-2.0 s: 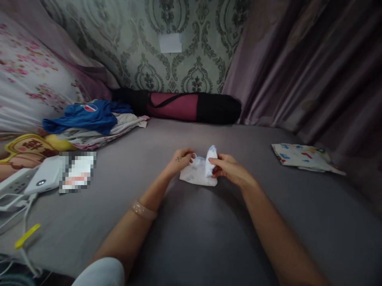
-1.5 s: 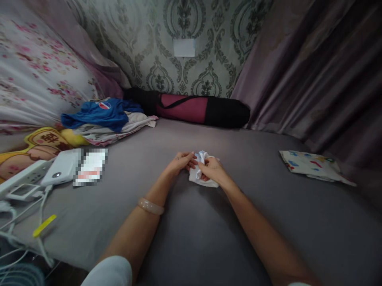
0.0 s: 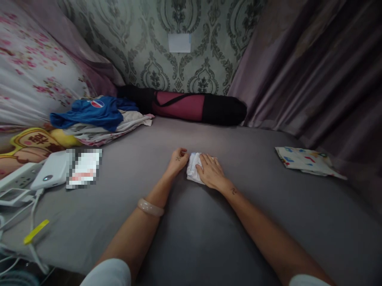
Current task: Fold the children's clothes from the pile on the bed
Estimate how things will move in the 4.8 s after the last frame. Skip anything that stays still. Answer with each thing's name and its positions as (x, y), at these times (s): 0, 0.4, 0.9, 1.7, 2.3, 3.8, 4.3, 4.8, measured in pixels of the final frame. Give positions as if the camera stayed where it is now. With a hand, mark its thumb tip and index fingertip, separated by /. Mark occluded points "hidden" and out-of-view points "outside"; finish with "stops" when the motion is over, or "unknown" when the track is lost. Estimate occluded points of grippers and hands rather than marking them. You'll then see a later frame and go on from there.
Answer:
small white child's garment: (199, 168) (202, 168) (204, 167) (204, 169) (206, 166) (209, 165) stops
left hand: (188, 154)/(188, 152) (185, 152)/(186, 151) (185, 155)/(186, 156) (198, 165)/(191, 168) (204, 159)/(199, 160) (204, 160)/(200, 159) (205, 165)/(199, 158) (200, 165)/(198, 155)
right hand: (198, 165)/(201, 156) (192, 160)/(196, 150) (189, 167)/(192, 156) (228, 148)/(221, 150) (222, 153)/(219, 156) (214, 161)/(210, 159) (218, 166)/(217, 164) (220, 161)/(217, 157)

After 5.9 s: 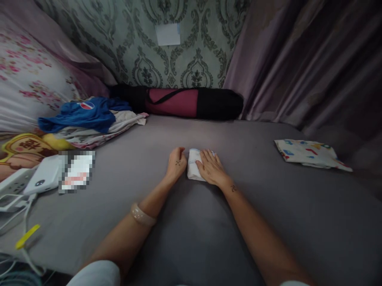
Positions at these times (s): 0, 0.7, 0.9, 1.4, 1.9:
left hand: (182, 154)/(186, 150) (179, 153)/(184, 148) (179, 154)/(183, 148) (185, 153)/(185, 160) (199, 161)/(190, 164)
right hand: (198, 162)/(199, 153) (185, 161)/(184, 148) (184, 166)/(184, 155) (196, 153)/(194, 147) (211, 163)/(215, 162)

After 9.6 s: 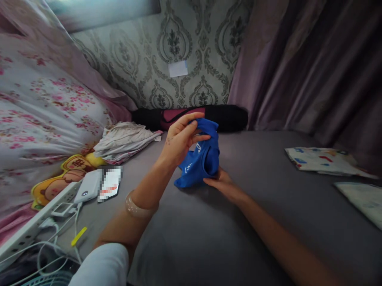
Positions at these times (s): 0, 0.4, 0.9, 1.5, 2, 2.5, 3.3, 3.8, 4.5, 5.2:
blue Pepsi T-shirt: (201, 157) (203, 166) (227, 192) (230, 194) (230, 190) (225, 177) (218, 150) (232, 123) (228, 141) (213, 142)
left hand: (199, 125)/(203, 116) (181, 138)/(178, 130) (192, 172)/(180, 179) (198, 178)/(199, 176) (194, 165)/(192, 165) (194, 147)/(194, 150) (168, 78)/(169, 80) unknown
right hand: (203, 179)/(203, 166) (223, 177)/(222, 172) (243, 163)/(240, 166) (250, 183)/(246, 172) (253, 178)/(255, 180) (263, 150)/(262, 159) (302, 70)/(286, 77) (290, 57)/(279, 64) (290, 68)/(282, 80) (283, 62)/(279, 76)

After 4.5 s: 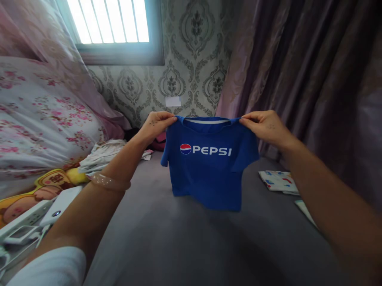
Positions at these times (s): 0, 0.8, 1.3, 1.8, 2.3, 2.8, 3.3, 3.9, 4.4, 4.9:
blue Pepsi T-shirt: (207, 161) (196, 160) (202, 161) (207, 166) (201, 144) (204, 159) (205, 154) (209, 162) (191, 226) (198, 230)
right hand: (240, 119)/(238, 124) (234, 117)/(235, 122) (234, 117)/(235, 121) (234, 121)/(235, 125) (234, 115)/(232, 116) (231, 121)/(227, 122) (242, 115)/(237, 119) (314, 97)/(286, 94) (236, 144)/(233, 144) (220, 174)/(220, 175)

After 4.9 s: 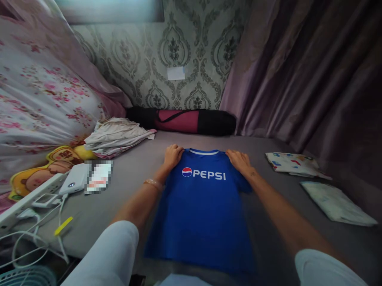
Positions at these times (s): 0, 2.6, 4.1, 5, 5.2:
blue Pepsi T-shirt: (202, 203) (200, 183) (199, 184) (203, 178) (202, 178)
left hand: (184, 150)/(183, 151) (170, 148)/(169, 148) (189, 147)/(189, 142) (167, 194)/(161, 189) (164, 202)/(161, 191)
right hand: (227, 154)/(226, 155) (239, 155)/(240, 155) (233, 149)/(230, 149) (238, 218)/(237, 203) (238, 215)/(235, 202)

